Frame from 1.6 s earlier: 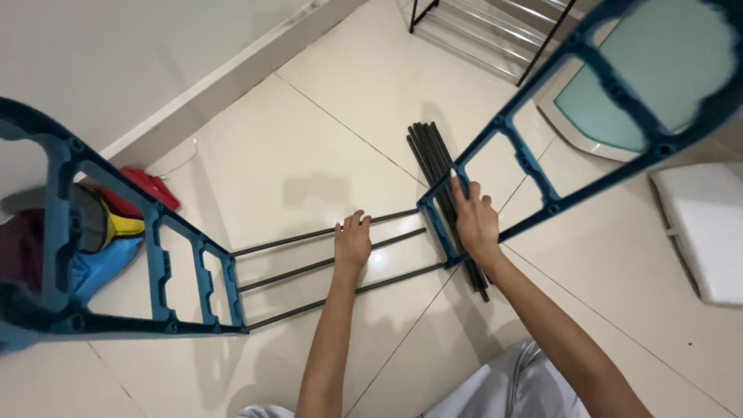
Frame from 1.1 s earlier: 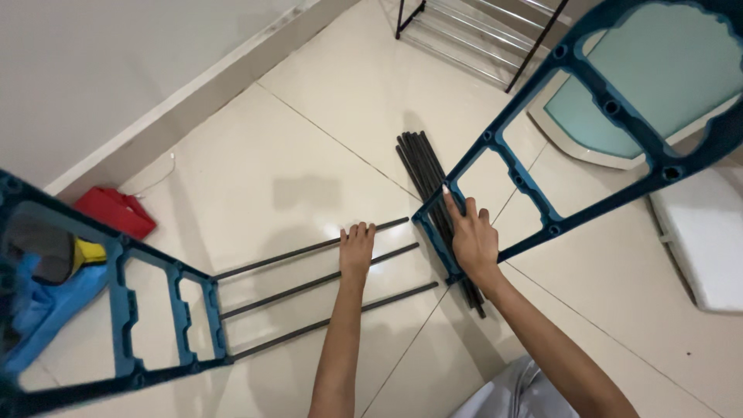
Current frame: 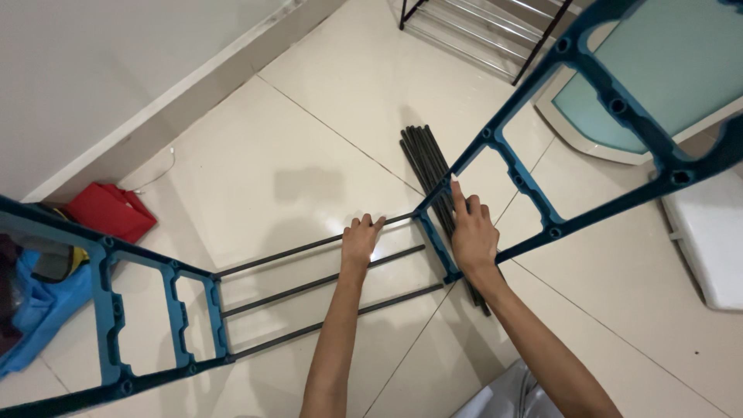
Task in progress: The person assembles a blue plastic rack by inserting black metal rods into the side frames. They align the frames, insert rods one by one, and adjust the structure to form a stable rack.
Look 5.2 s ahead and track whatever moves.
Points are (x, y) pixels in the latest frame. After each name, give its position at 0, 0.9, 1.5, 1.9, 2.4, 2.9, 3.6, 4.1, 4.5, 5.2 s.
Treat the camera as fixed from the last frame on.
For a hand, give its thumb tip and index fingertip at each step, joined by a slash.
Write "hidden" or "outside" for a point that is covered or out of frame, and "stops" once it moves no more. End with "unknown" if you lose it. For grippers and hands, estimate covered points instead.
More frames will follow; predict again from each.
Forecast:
blue plastic side frame: (521, 180) (516, 178) (529, 168) (518, 172) (534, 166) (567, 153) (547, 148) (539, 151) (520, 162) (506, 172)
blue plastic side frame: (110, 313) (121, 333) (143, 363) (143, 364) (142, 368) (142, 368) (142, 368) (142, 368) (129, 378) (144, 378)
black metal rod: (316, 244) (319, 250) (324, 257) stops
black metal rod: (324, 281) (328, 285) (336, 294) (336, 293) (338, 292) (338, 292) (338, 292) (338, 292) (335, 293) (336, 299)
black metal rod: (323, 325) (363, 316) (363, 327) (364, 326) (363, 325) (363, 325) (363, 325) (363, 325) (359, 327) (358, 334)
right hand: (456, 216)/(456, 181) (464, 217)/(460, 186) (461, 206)/(464, 180) (453, 212)/(461, 181) (433, 236)/(447, 213) (434, 233)/(439, 222) (434, 235)/(439, 220) stops

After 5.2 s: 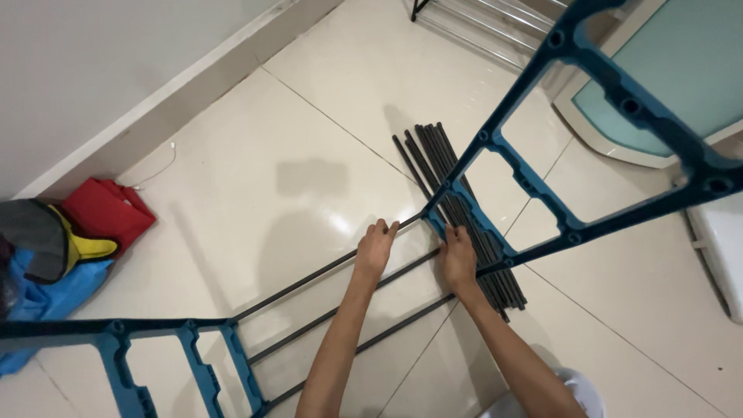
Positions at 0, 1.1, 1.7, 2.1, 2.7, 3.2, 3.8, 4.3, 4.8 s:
blue plastic side frame: (526, 180) (519, 198) (517, 191) (513, 179) (514, 169) (512, 169) (507, 170) (506, 169) (457, 143)
blue plastic side frame: (134, 397) (115, 384) (129, 392) (135, 388) (130, 400) (122, 401) (125, 398) (122, 394) (120, 406)
black metal rod: (329, 267) (328, 271) (327, 267) (328, 263) (327, 265) (326, 265) (322, 265) (322, 265) (299, 280)
black metal rod: (362, 347) (370, 346) (382, 336) (391, 329) (388, 331) (385, 334) (387, 330) (387, 332) (376, 325)
left hand: (386, 239)/(394, 223) (393, 236)/(397, 227) (418, 261)/(417, 248) (412, 261)/(417, 252) (410, 258)/(415, 248) (410, 260)/(414, 253) (408, 262)/(413, 252) (406, 261)/(413, 251) (383, 253)/(388, 238)
right hand: (445, 242)/(447, 225) (435, 228)/(434, 213) (437, 262)/(441, 233) (456, 252)/(456, 228) (459, 251)/(456, 229) (459, 254)/(458, 228) (463, 261)/(456, 235) (466, 260)/(456, 235) (433, 244)/(424, 219)

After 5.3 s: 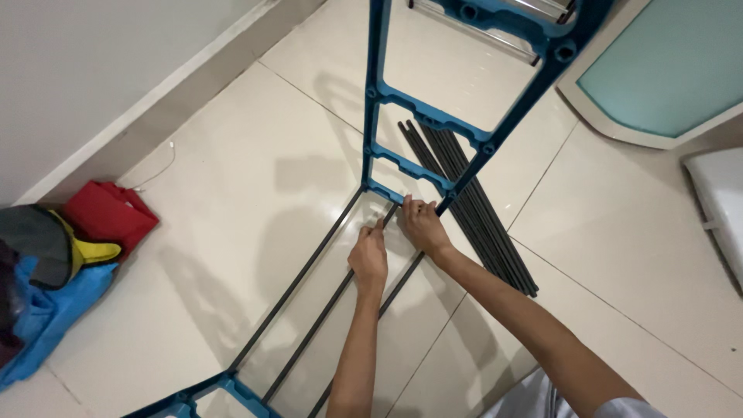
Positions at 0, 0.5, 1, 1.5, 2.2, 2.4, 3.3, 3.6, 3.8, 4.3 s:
blue plastic side frame: (431, 116) (431, 117) (436, 116) (426, 125) (419, 116) (414, 114) (413, 104) (409, 106) stops
blue plastic side frame: (157, 411) (163, 410) (188, 405) (180, 407) (166, 405) (164, 399) (158, 404) (148, 404) stops
black metal rod: (382, 310) (382, 311) (382, 312) (376, 318) (363, 333) (366, 321) (362, 322) (360, 321) stops
left hand: (378, 233)/(381, 219) (378, 233)/(379, 220) (380, 232)/(381, 219) (380, 228)/(381, 215) (421, 250)/(418, 232) (420, 246)/(418, 232) (413, 242)/(416, 231) stops
right hand: (413, 219)/(411, 197) (411, 213)/(415, 210) (411, 216)/(411, 207) (407, 212)/(408, 192) (449, 230)/(450, 209) (433, 222)/(438, 204) (435, 213)/(438, 203) (431, 214)/(433, 202) (434, 214)/(433, 201) (431, 211)/(431, 196)

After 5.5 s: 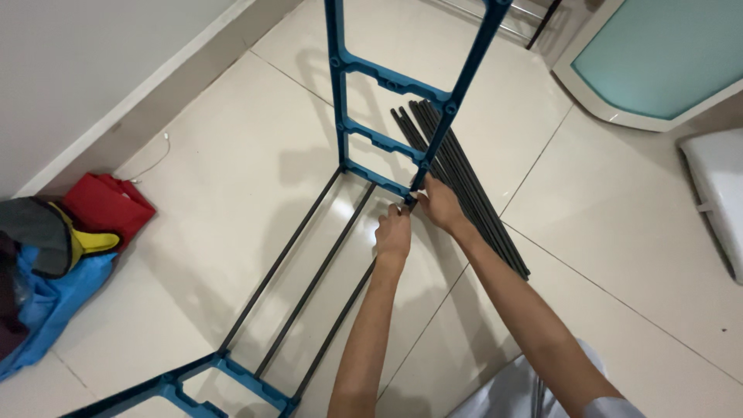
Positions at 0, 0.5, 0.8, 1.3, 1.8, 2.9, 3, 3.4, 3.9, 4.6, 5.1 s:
blue plastic side frame: (394, 81) (383, 96) (385, 92) (389, 87) (396, 101) (380, 100) (379, 99) (377, 98) (375, 105) (393, 89) (407, 88)
blue plastic side frame: (128, 397) (117, 401) (116, 405) (86, 405) (34, 401) (200, 401) (202, 398) (202, 395) (229, 379) (132, 369) (92, 365)
black metal rod: (281, 260) (279, 263) (277, 263) (277, 260) (287, 269) (285, 276) (286, 275) (283, 273) (287, 271) (281, 252) (289, 241)
black metal rod: (316, 281) (313, 284) (312, 284) (310, 283) (341, 308) (329, 295) (328, 294) (323, 291) (326, 287) (316, 274) (323, 265)
black metal rod: (351, 302) (349, 304) (347, 304) (344, 304) (400, 212) (357, 310) (357, 309) (356, 308) (361, 301) (349, 295) (350, 289)
right hand: (416, 194)/(419, 177) (405, 200)/(409, 188) (407, 203)/(405, 192) (408, 201)/(406, 191) (419, 195)/(415, 184) (418, 207)/(403, 183) (413, 199)/(405, 185) (413, 196)/(408, 186) (408, 196)/(412, 190) (413, 193)/(423, 187) (423, 191)/(430, 184)

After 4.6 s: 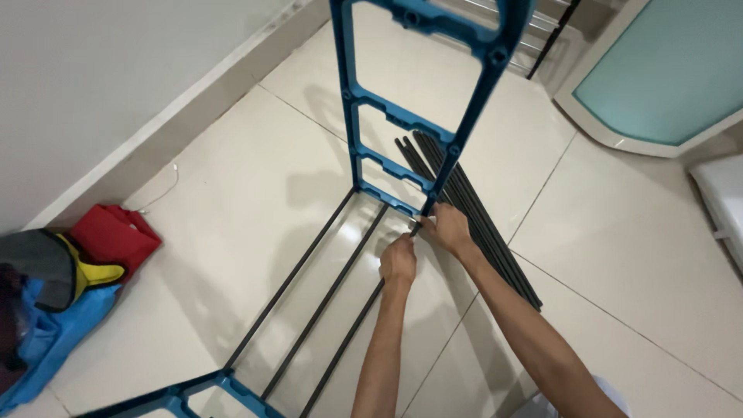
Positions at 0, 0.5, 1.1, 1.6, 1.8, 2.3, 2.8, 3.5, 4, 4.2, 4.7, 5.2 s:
blue plastic side frame: (399, 118) (414, 118) (467, 130) (476, 129) (492, 144) (548, 220) (569, 259) (606, 306) (571, 379) (586, 376) (587, 368) (591, 368)
blue plastic side frame: (139, 402) (100, 398) (137, 347) (156, 330) (154, 326) (163, 275) (174, 250) (204, 234) (279, 181) (294, 174) (305, 173) (299, 173)
black metal rod: (290, 280) (298, 268) (318, 241) (322, 242) (328, 246) (353, 255) (366, 268) (379, 278) (421, 282) (430, 284) stops
black metal rod: (325, 302) (331, 292) (339, 276) (348, 269) (347, 272) (360, 283) (361, 309) (373, 320) (337, 283) (327, 268) (327, 261) (325, 262)
black metal rod: (358, 324) (359, 317) (347, 316) (366, 304) (365, 315) (366, 333) (363, 350) (363, 359) (390, 359) stops
left hand: (410, 239)/(410, 240) (420, 244)/(411, 244) (395, 263)/(390, 247) (338, 284)/(340, 270) (337, 286)/(340, 276) (338, 288)/(339, 282) (309, 314)/(308, 303) (276, 327)/(253, 305) (309, 298)/(294, 267) (315, 293)/(303, 262) (315, 283)/(305, 257) (316, 283)/(305, 256)
right hand: (421, 220)/(431, 214) (431, 218)/(438, 210) (447, 250)/(458, 254) (386, 260)/(380, 246) (384, 265)/(386, 254) (390, 289)/(401, 284) (343, 314)/(341, 305) (326, 310)/(321, 305) (342, 290)/(346, 282) (327, 275)/(326, 262) (330, 269)/(331, 259) (330, 270)/(336, 263)

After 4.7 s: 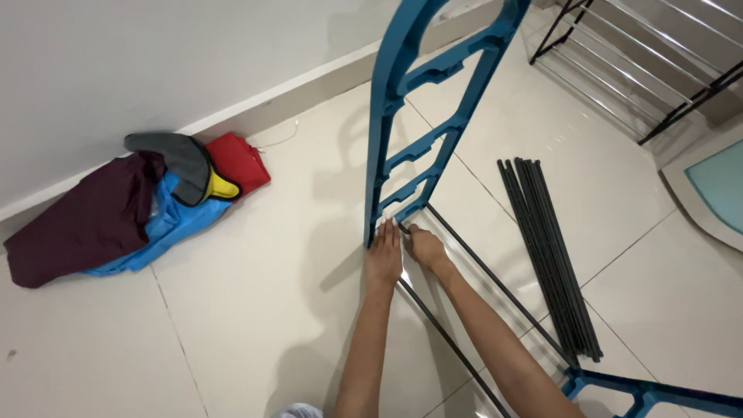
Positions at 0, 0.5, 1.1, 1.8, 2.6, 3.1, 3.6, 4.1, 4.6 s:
blue plastic side frame: (639, 404) (642, 405) (642, 408) (644, 410) (648, 407) (657, 399) (645, 390) (704, 356) (658, 238)
blue plastic side frame: (418, 150) (413, 149) (416, 147) (416, 147) (426, 151) (423, 152) (412, 148) (357, 150) (307, 179)
black metal rod: (499, 283) (498, 284) (499, 284) (501, 289) (507, 292) (509, 288) (504, 280) (476, 260) (434, 226)
black metal rod: (407, 232) (407, 232) (410, 232) (412, 232) (416, 234) (481, 312) (477, 303) (456, 286) (436, 260)
black metal rod: (442, 332) (443, 333) (441, 332) (441, 334) (448, 337) (448, 332) (445, 324) (424, 311) (418, 295)
left hand: (393, 246)/(392, 221) (392, 248)/(391, 221) (394, 245)/(392, 221) (411, 254)/(395, 224) (402, 259)/(399, 224) (403, 255)/(400, 223) (400, 238)/(394, 215) (369, 246)/(359, 222) (341, 255)/(321, 240)
right hand: (409, 239)/(411, 232) (409, 240)/(415, 237) (418, 240)/(418, 238) (414, 250)/(421, 239) (419, 236)/(418, 236) (436, 255)/(438, 268) (430, 251)/(431, 256) (402, 247)/(406, 253) (385, 256)/(388, 251)

